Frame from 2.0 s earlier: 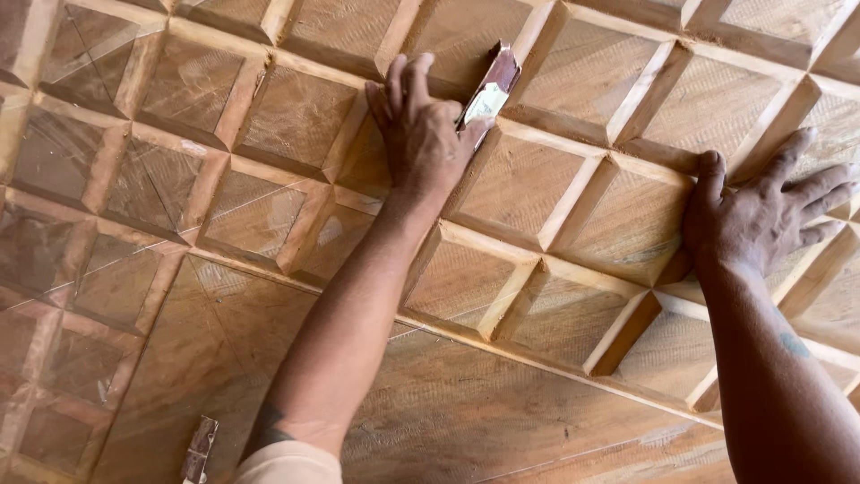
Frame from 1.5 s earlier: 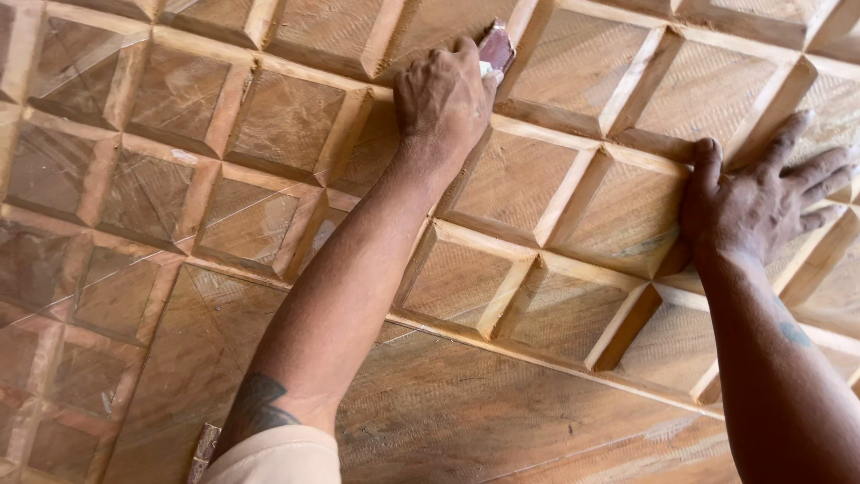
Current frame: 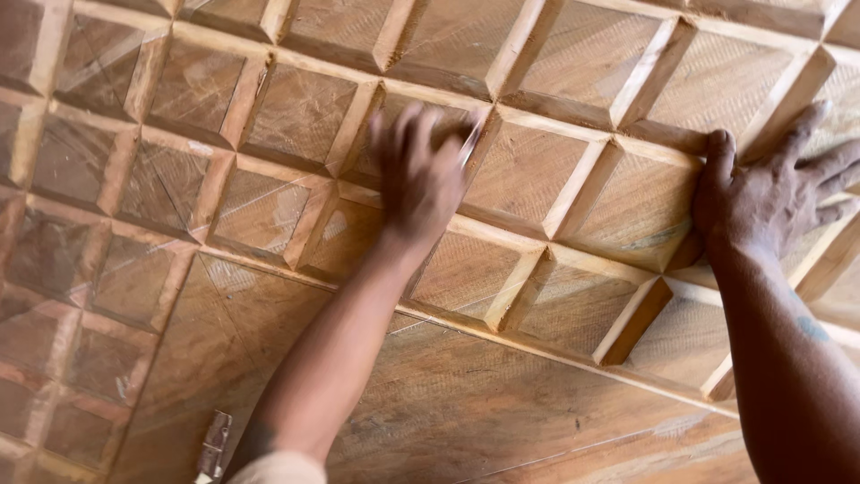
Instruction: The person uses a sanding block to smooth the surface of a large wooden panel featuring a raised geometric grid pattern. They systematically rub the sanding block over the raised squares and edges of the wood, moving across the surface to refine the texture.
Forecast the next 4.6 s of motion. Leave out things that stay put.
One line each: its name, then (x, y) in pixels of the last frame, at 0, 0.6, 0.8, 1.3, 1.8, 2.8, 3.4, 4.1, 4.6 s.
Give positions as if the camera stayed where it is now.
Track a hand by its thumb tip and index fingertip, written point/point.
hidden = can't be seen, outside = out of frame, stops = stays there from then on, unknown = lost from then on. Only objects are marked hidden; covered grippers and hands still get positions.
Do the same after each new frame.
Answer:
folded maroon sandpaper block: (469, 142) (444, 181) (477, 116) (461, 130) (461, 137) (461, 152) outside (531, 4) outside
left hand: (452, 134)/(451, 150) (449, 186)/(441, 193) (471, 133)/(457, 147) (467, 132)/(450, 151) unknown
right hand: (718, 141)/(836, 108) (720, 138)/(841, 103) (719, 139)/(840, 106) (717, 136)/(837, 101) (724, 134)/(848, 102) (741, 129)/outside outside outside outside

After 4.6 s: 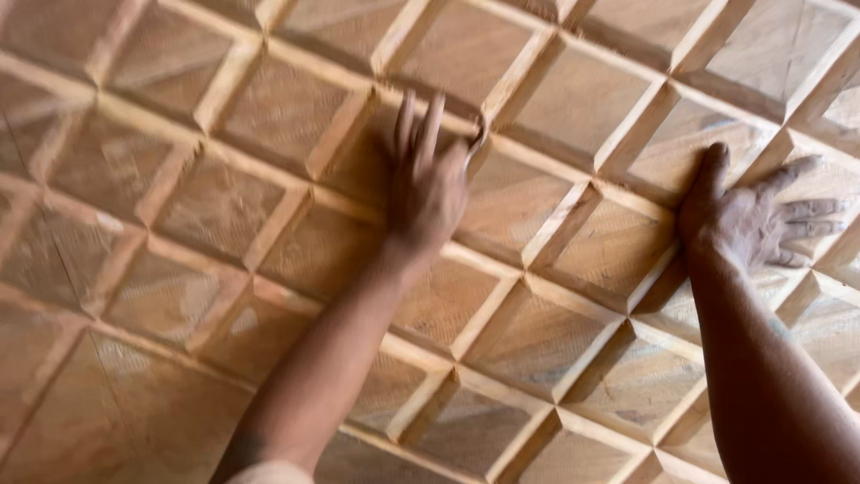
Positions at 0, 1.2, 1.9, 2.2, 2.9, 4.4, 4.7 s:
folded maroon sandpaper block: (476, 141) (489, 102) (448, 154) (480, 116) (494, 93) (468, 131) (441, 174)
left hand: (447, 161)/(452, 171) (481, 114)/(470, 121) (449, 157)/(436, 166) (477, 124)/(473, 123) (499, 98)/(474, 103) (476, 131)/(451, 130) (488, 130)/(455, 135)
right hand: (713, 144)/(827, 165) (739, 127)/outside (747, 123)/outside (753, 123)/outside (740, 133)/outside (732, 144)/(853, 168) (738, 151)/outside

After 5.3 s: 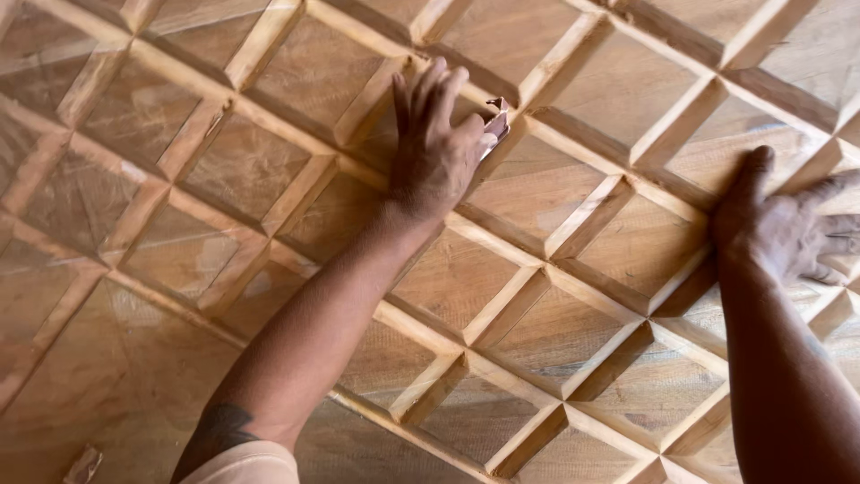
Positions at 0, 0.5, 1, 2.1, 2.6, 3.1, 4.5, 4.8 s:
folded maroon sandpaper block: (493, 132) (466, 177) (514, 127) (513, 135) (591, 25) (321, 342) (464, 438) (367, 346)
left hand: (482, 130)/(468, 137) (473, 169)/(457, 181) (493, 120)/(491, 131) (504, 145)/(486, 157) (582, 31)/(574, 11) (332, 352)/(324, 344) (203, 432)/(118, 455) (199, 434)/(111, 466)
right hand: (754, 148)/outside (756, 158)/(859, 190) (746, 168)/(852, 198) (758, 157)/outside (772, 143)/outside (750, 181)/(859, 205) (464, 449)/(466, 432) (382, 355)/(365, 342)

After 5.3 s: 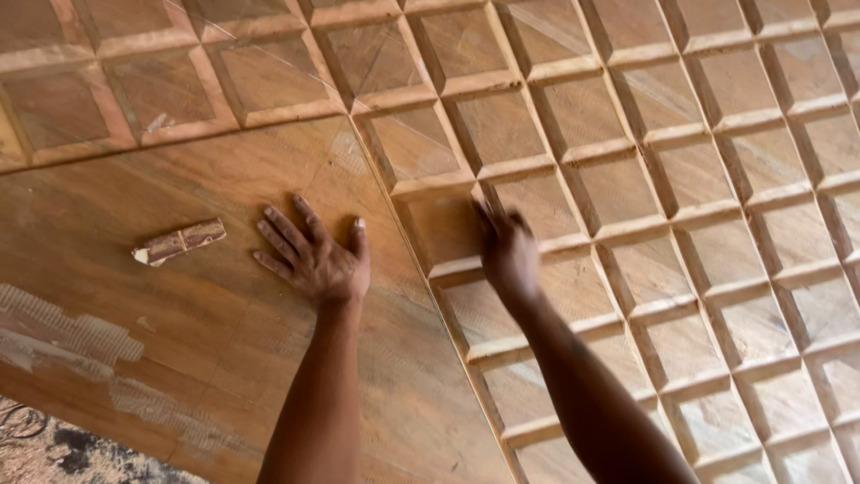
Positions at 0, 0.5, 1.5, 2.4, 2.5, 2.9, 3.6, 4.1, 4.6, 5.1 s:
folded maroon sandpaper block: (486, 204) (490, 206) (497, 215) (476, 185) (486, 193) (505, 238) (500, 180) (542, 226) (540, 228) (530, 225)
left hand: (362, 225)/(293, 200) (360, 220)/(294, 198) (367, 217)/(298, 194) (372, 220)/(306, 196) (374, 219)/(307, 196) (373, 218)/(307, 196) (379, 220)/(311, 198) stops
right hand: (489, 216)/(480, 199) (488, 213)/(487, 199) (504, 231)/(488, 197) (495, 216)/(474, 180) (506, 237)/(481, 199) (497, 249)/(476, 213) (515, 192)/(505, 192) (551, 236)/(548, 232) (541, 225)/(553, 227) (527, 212)/(536, 219)

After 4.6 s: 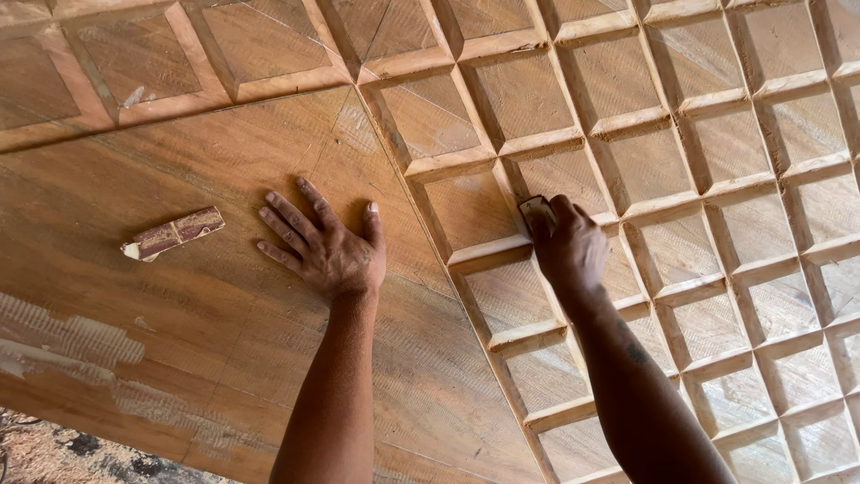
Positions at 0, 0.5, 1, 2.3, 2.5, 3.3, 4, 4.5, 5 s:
folded maroon sandpaper block: (536, 215) (527, 213) (517, 179) (538, 221) (523, 187) (512, 159) (526, 183) (521, 148) (535, 214)
right hand: (537, 212)/(549, 215) (525, 199)/(533, 207) (519, 187)/(529, 202) (536, 187)/(550, 210) (529, 180)/(542, 202) (520, 155)/(537, 177) (531, 184)/(549, 198) (527, 142)/(549, 171) (533, 191)/(553, 204)

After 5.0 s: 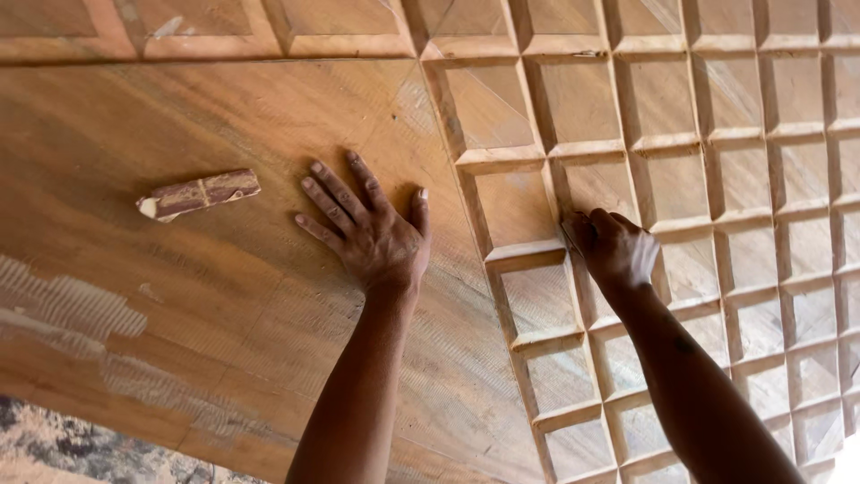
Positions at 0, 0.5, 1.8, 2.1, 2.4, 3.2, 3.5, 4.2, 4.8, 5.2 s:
folded maroon sandpaper block: (570, 229) (563, 189) (554, 189) (559, 189) (555, 217) (536, 175) (526, 216) (530, 205) (523, 152) (525, 174)
left hand: (421, 190)/(346, 153) (425, 195)/(352, 156) (428, 187)/(354, 148) (429, 186)/(358, 143) (420, 182)/(347, 137) (427, 183)/(348, 138) (403, 169)/(321, 123) (393, 158)/(315, 110) (384, 154)/(305, 106) (385, 154)/(305, 105)
right hand: (574, 207)/(587, 222) (571, 180)/(583, 196) (560, 189)/(568, 197) (568, 193)/(571, 205) (564, 205)/(578, 192) (524, 209)/(528, 190) (524, 223)/(526, 198) (527, 197)/(525, 181) (523, 172)/(520, 159) (528, 180)/(523, 180)

